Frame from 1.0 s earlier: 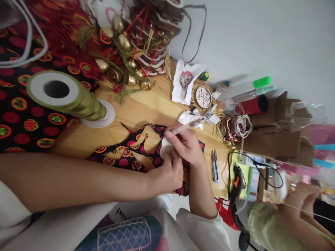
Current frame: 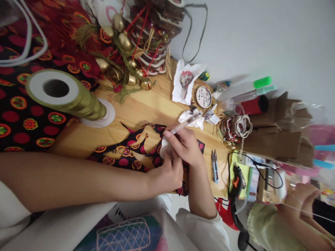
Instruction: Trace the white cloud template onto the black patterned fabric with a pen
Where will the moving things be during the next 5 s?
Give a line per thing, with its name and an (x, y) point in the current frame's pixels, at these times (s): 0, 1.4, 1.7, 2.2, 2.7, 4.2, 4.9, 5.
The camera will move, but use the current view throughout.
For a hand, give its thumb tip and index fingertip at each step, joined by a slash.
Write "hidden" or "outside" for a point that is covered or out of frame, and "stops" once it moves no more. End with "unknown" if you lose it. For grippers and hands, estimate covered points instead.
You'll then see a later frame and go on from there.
clear white pen: (185, 123) (185, 123) (189, 121) (188, 122) (187, 123) (192, 120) (189, 123) (189, 124)
right hand: (165, 133)/(163, 136) (166, 132)/(164, 135) (170, 128)/(167, 133) (169, 130)/(165, 134) (167, 132)/(164, 134) (175, 125)/(173, 131) (168, 132)/(165, 134) (168, 132)/(165, 135)

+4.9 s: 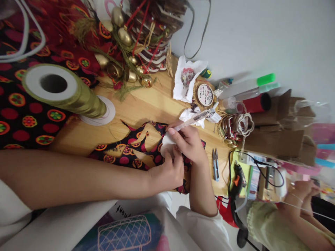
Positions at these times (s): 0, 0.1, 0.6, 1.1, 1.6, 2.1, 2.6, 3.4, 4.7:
clear white pen: (190, 121) (190, 122) (191, 120) (196, 117) (196, 120) (196, 121) (194, 123) (190, 125) (192, 121)
right hand: (169, 130)/(166, 132) (169, 130)/(166, 133) (173, 126)/(169, 131) (178, 124)/(181, 134) (179, 126)/(179, 135) (179, 127)/(177, 133) (176, 127)/(172, 133) (170, 130)/(167, 134) (172, 127)/(168, 131)

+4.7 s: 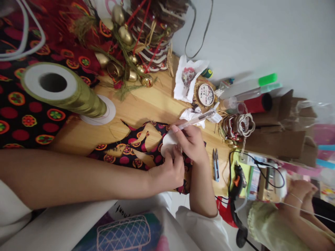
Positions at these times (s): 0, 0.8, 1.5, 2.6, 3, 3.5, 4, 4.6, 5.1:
clear white pen: (193, 121) (195, 123) (200, 122) stops
right hand: (173, 127)/(168, 131) (177, 125)/(173, 131) (182, 126)/(181, 134) (183, 129)/(182, 133) (183, 130)/(184, 135) (182, 130)/(181, 134) (186, 129)/(185, 134) (185, 129)/(184, 133) (184, 130)/(182, 133)

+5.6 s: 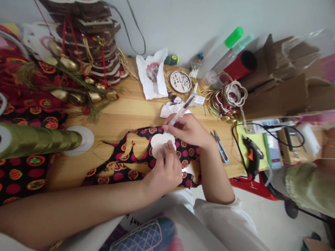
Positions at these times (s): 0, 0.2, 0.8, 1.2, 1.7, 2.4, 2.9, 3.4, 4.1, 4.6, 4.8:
clear white pen: (180, 114) (180, 114) (181, 111) (181, 111) (180, 111) (181, 109) (205, 109) (198, 108) (188, 115) stops
left hand: (178, 161)/(174, 147) (180, 161)/(174, 147) (183, 159)/(175, 148) (183, 160)/(175, 149) (179, 158)/(177, 145) (178, 158)/(177, 145) (175, 154)/(177, 146) (170, 156)/(175, 147) stops
right hand: (162, 128)/(165, 132) (163, 127)/(165, 131) (165, 125)/(167, 129) (165, 125)/(167, 129) (165, 125)/(167, 127) (167, 125)/(168, 127) (185, 120)/(188, 119) (187, 112)/(182, 117) (176, 123)/(175, 123) stops

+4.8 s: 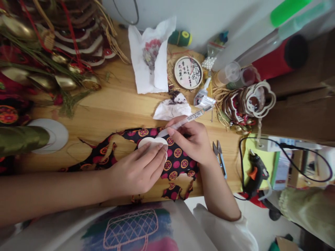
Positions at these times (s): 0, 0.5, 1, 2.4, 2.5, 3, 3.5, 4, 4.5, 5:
clear white pen: (184, 121) (195, 123) (195, 135) (197, 166) (197, 167) (197, 173) (196, 176) (197, 173) (195, 170) (194, 183)
right hand: (167, 130)/(167, 131) (177, 132)/(176, 133) (171, 139)/(172, 141) (177, 159)/(175, 157) (175, 161)/(174, 160) (176, 166)/(174, 163) (175, 167)/(172, 163) (176, 165)/(172, 162) (174, 163)/(171, 162) (175, 173)/(170, 170)

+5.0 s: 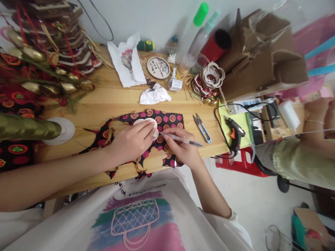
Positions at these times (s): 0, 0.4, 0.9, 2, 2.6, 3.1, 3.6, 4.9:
clear white pen: (181, 139) (180, 134) (180, 132) (179, 133) (180, 131) (180, 131) (180, 139) (171, 161)
left hand: (155, 135)/(156, 129) (152, 135)/(156, 128) (153, 135)/(157, 128) (153, 135)/(155, 128) (151, 136)/(156, 128) (151, 137)/(156, 129) (149, 136)/(155, 128) (146, 133)/(150, 133)
right hand: (165, 136)/(161, 136) (164, 131)/(160, 131) (164, 129)/(160, 130) (163, 130)/(161, 130) (163, 129)/(161, 130) (163, 129)/(160, 130) (164, 134)/(160, 132) (155, 152)/(152, 148)

